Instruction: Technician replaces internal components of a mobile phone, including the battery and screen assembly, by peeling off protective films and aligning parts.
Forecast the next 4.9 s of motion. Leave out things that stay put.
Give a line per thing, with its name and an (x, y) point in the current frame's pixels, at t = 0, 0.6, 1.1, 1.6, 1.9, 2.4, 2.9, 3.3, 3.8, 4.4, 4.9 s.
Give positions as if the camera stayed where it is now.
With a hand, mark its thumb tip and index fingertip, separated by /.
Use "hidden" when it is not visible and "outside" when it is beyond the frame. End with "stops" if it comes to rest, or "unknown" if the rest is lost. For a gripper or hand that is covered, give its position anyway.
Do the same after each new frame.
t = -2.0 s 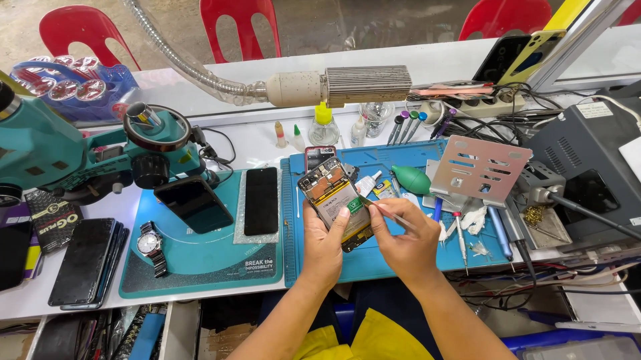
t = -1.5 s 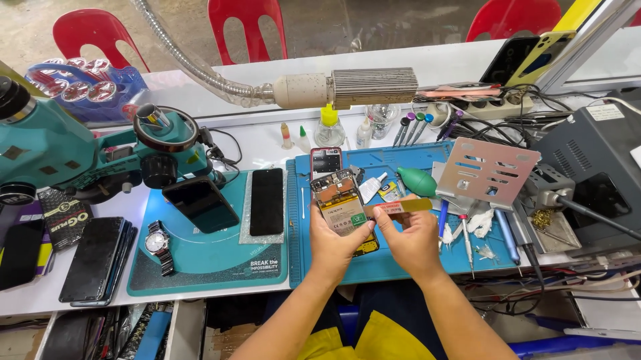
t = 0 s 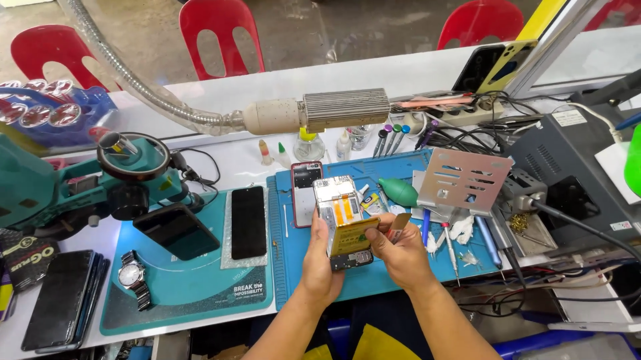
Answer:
opened phone chassis: (342, 222) (326, 209) (340, 205) (326, 198) (328, 206) (322, 209) (323, 214) (322, 213) (322, 214) (306, 236) (324, 258)
yellow-edged phone battery: (354, 236) (379, 225) (379, 247) stops
flat metal pry tool with red label: (398, 228) (421, 222) (407, 212) (370, 231) (368, 236) (354, 241) (357, 244) (360, 245) (360, 246) (365, 241) (380, 225)
left hand: (320, 220)/(324, 198) (318, 212)/(314, 190) (316, 211)/(313, 199) (305, 209)/(306, 182) (309, 224)/(311, 195) (307, 233)/(306, 204) (310, 234)/(307, 205) (312, 234)/(305, 205) (313, 232)/(304, 206) (297, 239)/(288, 226) (327, 262)/(310, 260)
right hand: (372, 230)/(370, 227) (399, 221)/(404, 217) (397, 217)/(399, 206) (375, 220)/(372, 207) (343, 234)/(346, 228) (333, 235)/(335, 230) (333, 238)/(337, 233) (334, 239)/(338, 234) (336, 238)/(337, 232) (367, 235)/(382, 226) (378, 234)/(396, 228)

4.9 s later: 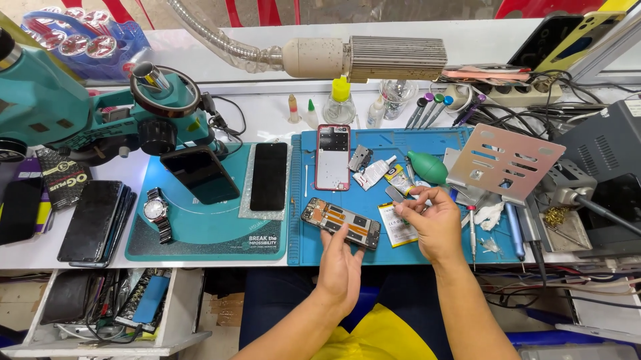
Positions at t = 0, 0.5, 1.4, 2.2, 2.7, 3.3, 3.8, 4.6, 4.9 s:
opened phone chassis: (340, 223) (338, 226) (339, 226) (357, 230) stops
flat metal pry tool with red label: (403, 199) (398, 197) (413, 207) stops
left hand: (343, 227)/(326, 224) (344, 252)/(340, 230) (311, 226)/(299, 214) (336, 219)/(310, 196) (343, 209)/(313, 187) (361, 216)/(333, 192) (365, 217)/(345, 193) (348, 221)/(332, 201) (313, 206)/(301, 192)
right hand: (398, 208)/(418, 204) (384, 217)/(407, 214) (346, 252)/(353, 217) unknown

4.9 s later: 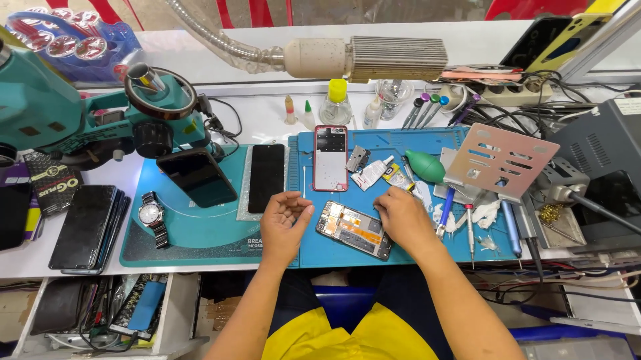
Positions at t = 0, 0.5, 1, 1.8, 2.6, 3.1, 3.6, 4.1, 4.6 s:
black replacement screen: (266, 178) (266, 178) (266, 178) (266, 178) (266, 178) (266, 178) (265, 178) (329, 191) (368, 192)
bubble wrap sleeve: (249, 213) (249, 213) (249, 213) hidden hidden hidden (244, 166) (302, 210) (340, 196)
left hand: (311, 208)/(299, 195) (313, 209)/(302, 198) (300, 202)/(300, 209) (309, 114)/(305, 93) (307, 119)/(301, 114) (299, 144)/(280, 120) (290, 180)/(278, 158) (352, 199)/(335, 159) (344, 200)/(344, 186)
right hand: (381, 207)/(377, 205) (390, 211)/(384, 209) (389, 222)/(385, 220) (392, 221)/(388, 217) (388, 225)/(385, 218) (391, 224)/(389, 216) (392, 225)/(390, 217) (387, 204)/(390, 187) (373, 180)/(387, 159)

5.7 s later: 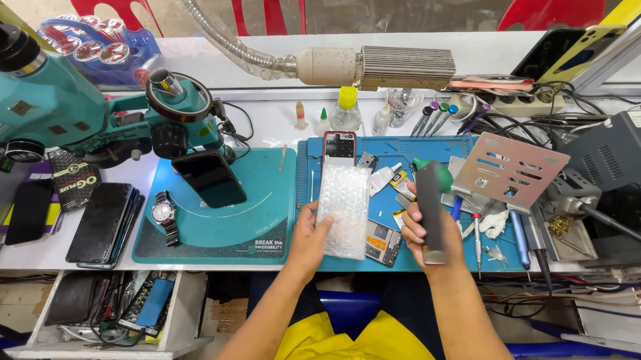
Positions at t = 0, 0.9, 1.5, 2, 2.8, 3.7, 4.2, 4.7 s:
black replacement screen: (431, 212) (360, 228) (407, 217) (431, 224) (423, 225) (430, 227) stops
bubble wrap sleeve: (344, 211) (327, 232) (15, 216) (46, 169) hidden hidden hidden hidden
black OG Plus screen protector package: (76, 181) (76, 181) (76, 181) (76, 181) outside (19, 199) (12, 200) (5, 208)
left hand: (329, 217)/(330, 205) (330, 254)/(324, 235) outside (75, 186)/(81, 180) outside outside outside outside
right hand: (429, 198)/(410, 185) (385, 210)/(393, 195) (431, 200)/(437, 189) (455, 208)/(464, 199) (445, 209)/(454, 198) stops

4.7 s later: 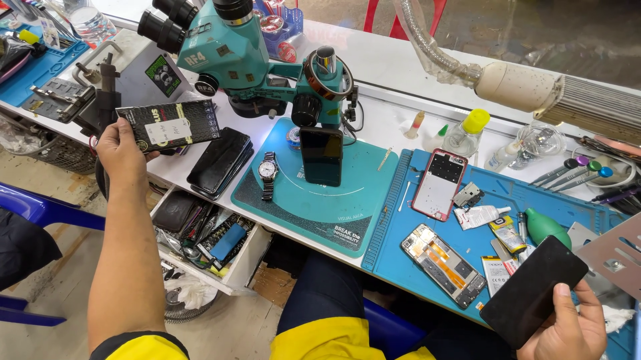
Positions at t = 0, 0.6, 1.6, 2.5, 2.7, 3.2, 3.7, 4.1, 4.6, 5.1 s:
black replacement screen: (533, 291) (534, 294) (510, 290) (443, 301) (474, 293) (559, 283) (496, 300) (482, 286) (459, 267) (446, 274)
bubble wrap sleeve: hidden (186, 120) (311, 190) (422, 258) (410, 234) (452, 248) (448, 256) (444, 263) (442, 259) (440, 270)
black OG Plus screen protector package: (169, 126) (223, 135) stops
left hand: (121, 121)/(135, 127) (163, 143)/(159, 129) (262, 173)/(261, 162) (416, 273)/(438, 215) (420, 262)/(419, 197) (475, 282)/(463, 218) (471, 275)/(464, 223) (473, 277)/(467, 228) (462, 276)/(455, 217) (428, 295)/(446, 255)
right hand: (563, 283)/(576, 277) (563, 286)/(579, 281) (543, 285)/(551, 278) (468, 285)/(473, 278) (503, 291)/(507, 285) (568, 305)/(616, 298) (487, 317)/(519, 321) (471, 294)/(487, 267) (444, 290)/(473, 267) (480, 291)/(480, 271)

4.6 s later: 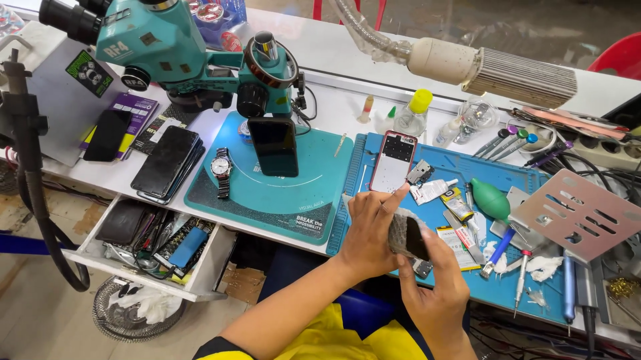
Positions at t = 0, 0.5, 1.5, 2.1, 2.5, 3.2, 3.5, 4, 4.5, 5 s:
opened phone chassis: (421, 266) (421, 266) (421, 266) (421, 266) (421, 266) (421, 266) (421, 266) (421, 266) (421, 266) (394, 235)
black replacement screen: (413, 237) (403, 245) (360, 261) (413, 203) (421, 177) (390, 202) (439, 198) (387, 199) (338, 182) (335, 181)
bubble wrap sleeve: (397, 231) (397, 242) (352, 261) (327, 237) (330, 214) (308, 214) (323, 209) (340, 188) (322, 191) (353, 180)
left hand: (416, 245)/(405, 189) (388, 267)/(399, 226) (351, 259)/(377, 254) (320, 255)/(339, 233) (332, 247)/(325, 202) (364, 244)/(345, 205) (327, 243)/(325, 222) (345, 215)/(327, 176) (350, 225)/(332, 184) (347, 219)/(337, 201)
right hand: (402, 260)/(425, 235) (434, 257)/(434, 239) (404, 255)/(403, 255) (461, 201)/(462, 204) (464, 191)/(463, 195) (417, 200)/(421, 194) (465, 190)/(472, 182) (408, 186)/(415, 172) (360, 174)/(357, 166) (395, 245)/(393, 241)

